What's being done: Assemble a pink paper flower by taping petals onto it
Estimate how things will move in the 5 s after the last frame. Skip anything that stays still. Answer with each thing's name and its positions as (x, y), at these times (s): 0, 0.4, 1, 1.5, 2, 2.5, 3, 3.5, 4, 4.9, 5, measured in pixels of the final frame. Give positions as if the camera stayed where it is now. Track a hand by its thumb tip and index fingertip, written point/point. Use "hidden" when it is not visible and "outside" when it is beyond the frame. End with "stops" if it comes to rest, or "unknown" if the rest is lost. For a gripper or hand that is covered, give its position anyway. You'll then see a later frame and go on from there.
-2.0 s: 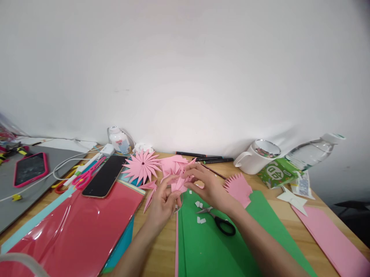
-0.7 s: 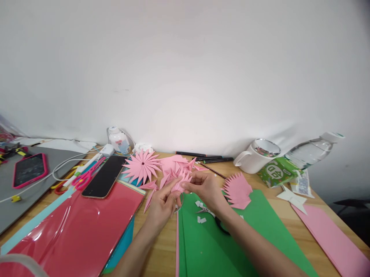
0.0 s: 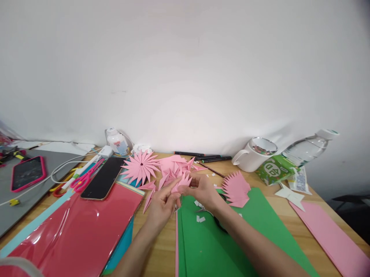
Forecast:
left hand: (179, 192)/(180, 177) (178, 192)/(180, 182) (178, 195)/(184, 187) (175, 194)/(182, 189) (173, 192)/(180, 196) (175, 193)/(181, 198) (171, 193)/(180, 193) (172, 194)/(180, 187) (173, 192)/(182, 190) stops
right hand: (177, 190)/(184, 187) (180, 187)/(184, 172) (184, 175)/(187, 176) (184, 177)/(187, 174) (183, 178)/(187, 176) (182, 177)/(186, 178) (186, 182)/(181, 186) (187, 182)/(184, 189) (186, 184)/(184, 186) (202, 203)/(199, 207) (202, 204)/(200, 208)

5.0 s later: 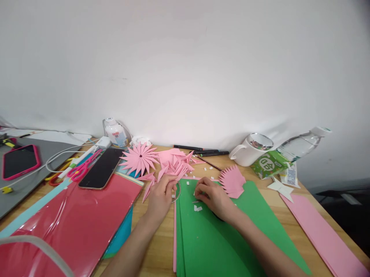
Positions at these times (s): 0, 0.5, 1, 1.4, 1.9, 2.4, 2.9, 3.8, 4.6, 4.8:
small white piece of tape: hidden (194, 164) (183, 165) hidden hidden hidden hidden hidden hidden hidden
left hand: (171, 181)/(178, 181) (167, 185)/(178, 182) (164, 185)/(173, 179) (165, 184)/(174, 182) (168, 184)/(176, 183) (168, 185)/(176, 187) (167, 185)/(175, 185) (170, 187)/(178, 188) stops
right hand: (199, 194)/(197, 198) (196, 167)/(196, 167) (185, 165)/(181, 169) (191, 164)/(187, 165) (186, 168)/(185, 172) (182, 173)/(180, 176) (183, 170)/(183, 174) (182, 176)/(181, 179) (180, 180)/(181, 183) (180, 180)/(180, 182)

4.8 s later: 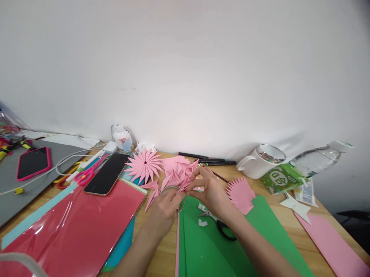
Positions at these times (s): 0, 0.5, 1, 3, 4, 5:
pink paper petal fan (partly assembled flower): (185, 185) (183, 184) (182, 185) (184, 186) (189, 195) (188, 195)
left hand: (175, 199)/(187, 197) (175, 197)/(187, 193) (173, 198)/(185, 198) (176, 196)/(188, 193) (182, 202)/(192, 199) (181, 201)/(191, 199)
right hand: (185, 190)/(185, 193) (189, 192)/(185, 193) (190, 189)/(185, 194) (193, 191)/(187, 193) (194, 197)/(194, 206) (195, 197)/(195, 203)

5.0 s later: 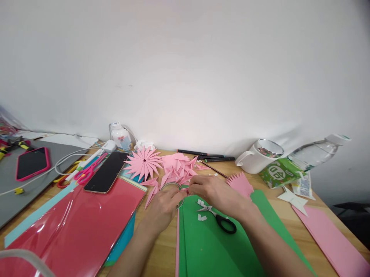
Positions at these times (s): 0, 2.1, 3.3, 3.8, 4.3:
right hand: (194, 192)/(193, 199) (193, 195)/(196, 205) stops

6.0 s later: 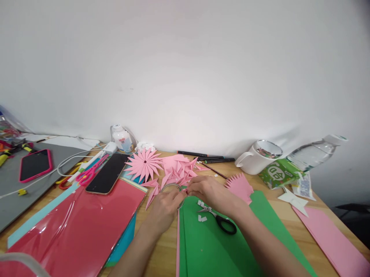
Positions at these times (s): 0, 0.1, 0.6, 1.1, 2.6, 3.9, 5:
right hand: (190, 192)/(194, 202) (189, 192)/(194, 201) (187, 191)/(192, 201) (188, 188)/(187, 193) (189, 191)/(190, 198) (187, 187)/(190, 194) (187, 187)/(189, 194)

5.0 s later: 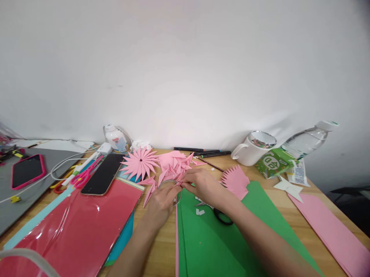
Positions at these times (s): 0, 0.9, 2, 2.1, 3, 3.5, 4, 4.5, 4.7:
pink paper petal fan (partly assembled flower): (180, 184) (180, 185) (181, 184) (181, 184) (181, 187) (179, 175) stops
left hand: (175, 191)/(184, 190) (175, 194)/(184, 192) (174, 194)/(183, 189) (175, 195)/(184, 189) (175, 198)/(185, 191) (169, 190)/(176, 184) stops
right hand: (183, 183)/(185, 190) (185, 185)/(187, 191) (187, 185)/(185, 189) (187, 185)/(185, 190) (186, 185)/(185, 188) (183, 175)/(186, 178) (175, 182)/(180, 183) stops

